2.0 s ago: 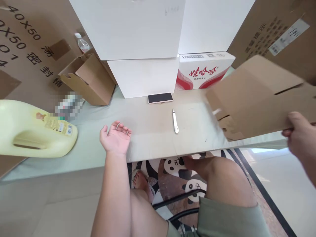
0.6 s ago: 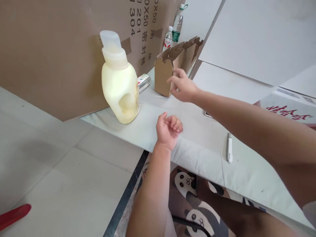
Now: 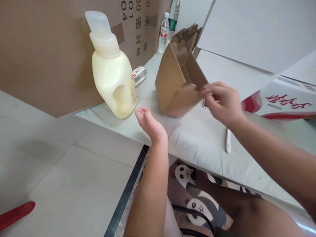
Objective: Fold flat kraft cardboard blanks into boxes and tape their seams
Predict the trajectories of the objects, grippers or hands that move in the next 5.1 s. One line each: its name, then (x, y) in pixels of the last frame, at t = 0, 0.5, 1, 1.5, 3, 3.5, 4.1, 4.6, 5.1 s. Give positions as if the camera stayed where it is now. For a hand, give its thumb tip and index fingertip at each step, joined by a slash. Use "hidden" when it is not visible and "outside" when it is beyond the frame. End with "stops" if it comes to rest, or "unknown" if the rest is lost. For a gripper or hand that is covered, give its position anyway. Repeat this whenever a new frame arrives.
kraft cardboard box: (179, 82) (227, 134) (222, 133) (209, 121) (199, 132) (221, 146) (223, 147) (221, 146) (224, 147)
white utility knife: (228, 140) hidden hidden hidden (230, 135) outside (287, 145) (265, 144) (304, 153)
left hand: (147, 108)/(150, 111) (219, 115)/(214, 119) (224, 114)/(216, 104) (196, 109)/(201, 107) (212, 118)/(203, 109) (231, 132)/(223, 120) (235, 131)/(228, 121) (235, 131)/(226, 122) (234, 131)/(224, 120)
right hand: (206, 96)/(200, 98) (264, 146)/(252, 135) (274, 152)/(268, 141) (256, 144)/(244, 135) (238, 145)/(237, 134) (302, 147)/(313, 144) (285, 145)/(280, 143) (272, 149)/(260, 141) (262, 152)/(253, 143)

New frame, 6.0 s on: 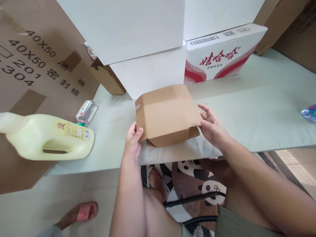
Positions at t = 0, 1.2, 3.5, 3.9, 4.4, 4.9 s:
kraft cardboard box: (168, 115) (165, 120) (172, 153) (165, 128) (204, 108) hidden
left hand: (142, 127)/(143, 122) (141, 130)/(137, 117) unknown
right hand: (198, 120)/(196, 106) (189, 122)/(189, 114) (193, 122)/(187, 124) (208, 110)/(195, 118) (225, 120)/(226, 120) unknown

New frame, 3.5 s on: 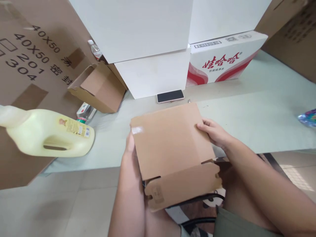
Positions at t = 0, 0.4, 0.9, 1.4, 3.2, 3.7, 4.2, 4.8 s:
kraft cardboard box: (174, 153) (168, 128) (207, 109) hidden hidden hidden hidden hidden
kraft cardboard box: (99, 88) (99, 88) (99, 88) (99, 88) (155, 133) (161, 129) (165, 131) (157, 123)
right hand: (196, 122)/(190, 124) (211, 110)/(197, 118) (228, 121)/(228, 121) unknown

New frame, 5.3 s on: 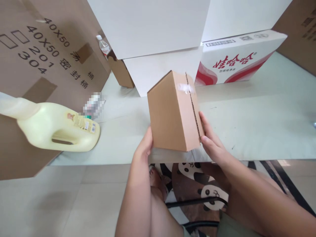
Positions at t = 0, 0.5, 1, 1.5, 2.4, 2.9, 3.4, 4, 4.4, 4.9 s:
kraft cardboard box: (175, 112) (180, 121) (165, 132) (167, 133) (176, 137) (172, 138) stops
white utility knife: (198, 109) (198, 109) (198, 109) (196, 112) (204, 127) (188, 139) (190, 138) (189, 143) stops
left hand: (158, 121)/(163, 126) (163, 128)/(169, 141) (142, 121)/(137, 110) (143, 122)/(142, 114) (153, 122)/(152, 114) stops
right hand: (201, 135)/(199, 113) (208, 130)/(197, 114) (185, 139)/(174, 130) (190, 130)/(191, 122) (200, 130)/(197, 130) (179, 149)/(185, 146) (182, 146)/(183, 145) (180, 151)/(184, 151) stops

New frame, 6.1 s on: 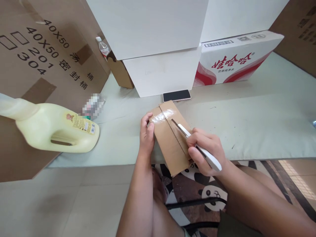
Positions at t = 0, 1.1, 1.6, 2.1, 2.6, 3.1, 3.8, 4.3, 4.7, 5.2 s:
kraft cardboard box: (172, 137) (172, 137) (172, 137) (172, 137) (165, 128) (171, 119) (171, 123) (173, 120) (176, 118) (175, 117)
white utility knife: (197, 145) (186, 139) (185, 142) (214, 125) (206, 116) stops
left hand: (151, 123)/(151, 115) (151, 123)/(151, 115) (151, 123)/(151, 115) (151, 121)/(148, 114) (142, 120)/(140, 116) (153, 121)/(150, 118) (155, 123)/(147, 124) (149, 120)/(146, 121) (149, 122)/(143, 118) (151, 122)/(145, 119)
right hand: (188, 148)/(193, 153) (179, 144)/(179, 145) (179, 145)/(179, 149) (206, 125)/(206, 128) (194, 133)/(189, 130) (189, 136)/(188, 121) (185, 140)/(188, 119) (185, 137)/(189, 118) stops

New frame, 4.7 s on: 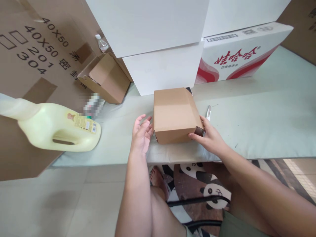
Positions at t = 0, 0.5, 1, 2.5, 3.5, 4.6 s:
left hand: (150, 120)/(144, 117) (152, 121)/(146, 118) (155, 123)/(147, 118) (156, 123)/(150, 122) stops

